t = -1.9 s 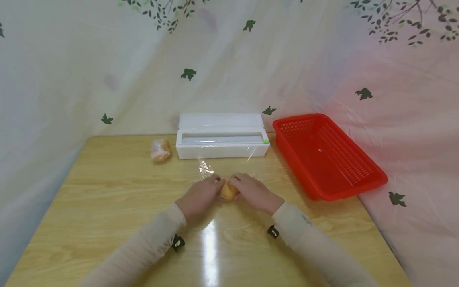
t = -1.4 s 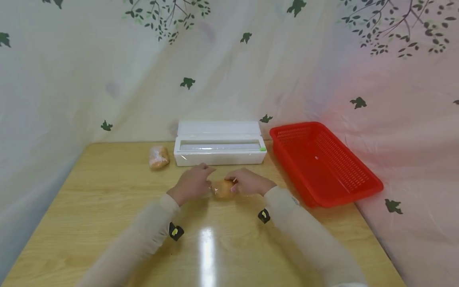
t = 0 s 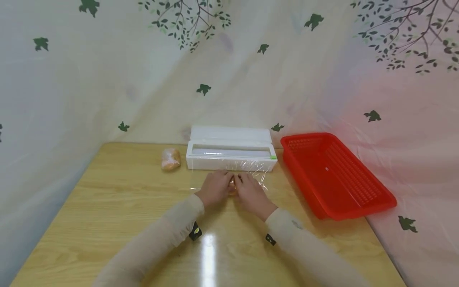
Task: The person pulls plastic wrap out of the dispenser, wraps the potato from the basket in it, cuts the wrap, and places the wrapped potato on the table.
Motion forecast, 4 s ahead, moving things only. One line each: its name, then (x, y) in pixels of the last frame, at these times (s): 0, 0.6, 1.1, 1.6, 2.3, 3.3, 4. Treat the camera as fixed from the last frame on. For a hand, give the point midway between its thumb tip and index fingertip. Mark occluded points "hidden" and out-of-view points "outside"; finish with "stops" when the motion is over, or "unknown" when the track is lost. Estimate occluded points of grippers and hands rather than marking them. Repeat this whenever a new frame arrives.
yellow-brown potato: (232, 187) (233, 182) (234, 183) (235, 179) (235, 177) (236, 170) (236, 175)
clear plastic wrap sheet: (232, 175) (233, 173) (231, 176) (233, 173) (235, 171) (235, 165) (236, 172)
left hand: (235, 182) (238, 178) (238, 179) (237, 179) (237, 176) (239, 170) (236, 179)
right hand: (236, 184) (233, 182) (232, 183) (232, 178) (235, 176) (237, 170) (263, 158)

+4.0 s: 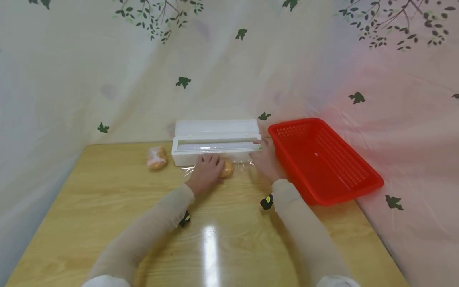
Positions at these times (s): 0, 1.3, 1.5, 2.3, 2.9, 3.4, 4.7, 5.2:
yellow-brown potato: (224, 168) (222, 170) (222, 170) (222, 170) (224, 171) (215, 190) (221, 192) (224, 187)
clear plastic wrap sheet: (223, 166) (231, 165) (221, 164) (219, 165) (224, 171) (215, 187) (219, 192) (220, 189)
left hand: (223, 173) (240, 150) (208, 150) (193, 161) (224, 173) (220, 186) (217, 193) (222, 191)
right hand: (250, 149) (257, 150) (256, 149) (256, 149) (250, 164) (216, 191) (219, 193) (220, 195)

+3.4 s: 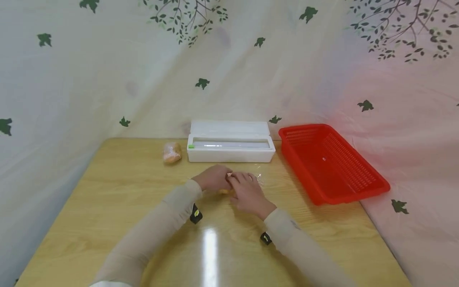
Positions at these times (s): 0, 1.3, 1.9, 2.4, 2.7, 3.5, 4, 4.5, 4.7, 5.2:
yellow-brown potato: (227, 187) (233, 190) (235, 184) (228, 175) (229, 187) (216, 194) (216, 208) (217, 212) (216, 218) (222, 201)
clear plastic wrap sheet: (229, 183) (231, 188) (234, 185) (229, 185) (227, 196) (212, 207) (210, 221) (213, 226) (212, 229) (224, 222)
left hand: (234, 182) (230, 189) (234, 187) (236, 173) (236, 182) (217, 179) (216, 186) (222, 198) (227, 200) (229, 186)

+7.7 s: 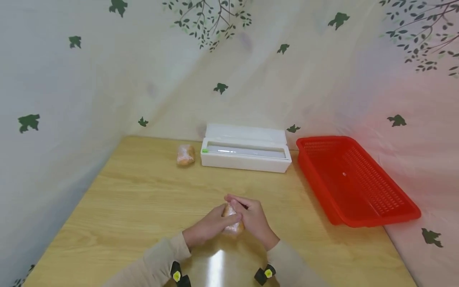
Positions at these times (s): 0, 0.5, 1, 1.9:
yellow-brown potato: (233, 220) (163, 175) (167, 159) (169, 156)
clear plastic wrap sheet: (232, 220) (162, 175) (167, 158) (169, 156)
left hand: (240, 209) (168, 169) (164, 153) (163, 146)
right hand: (230, 197) (259, 189) (273, 201) (272, 201)

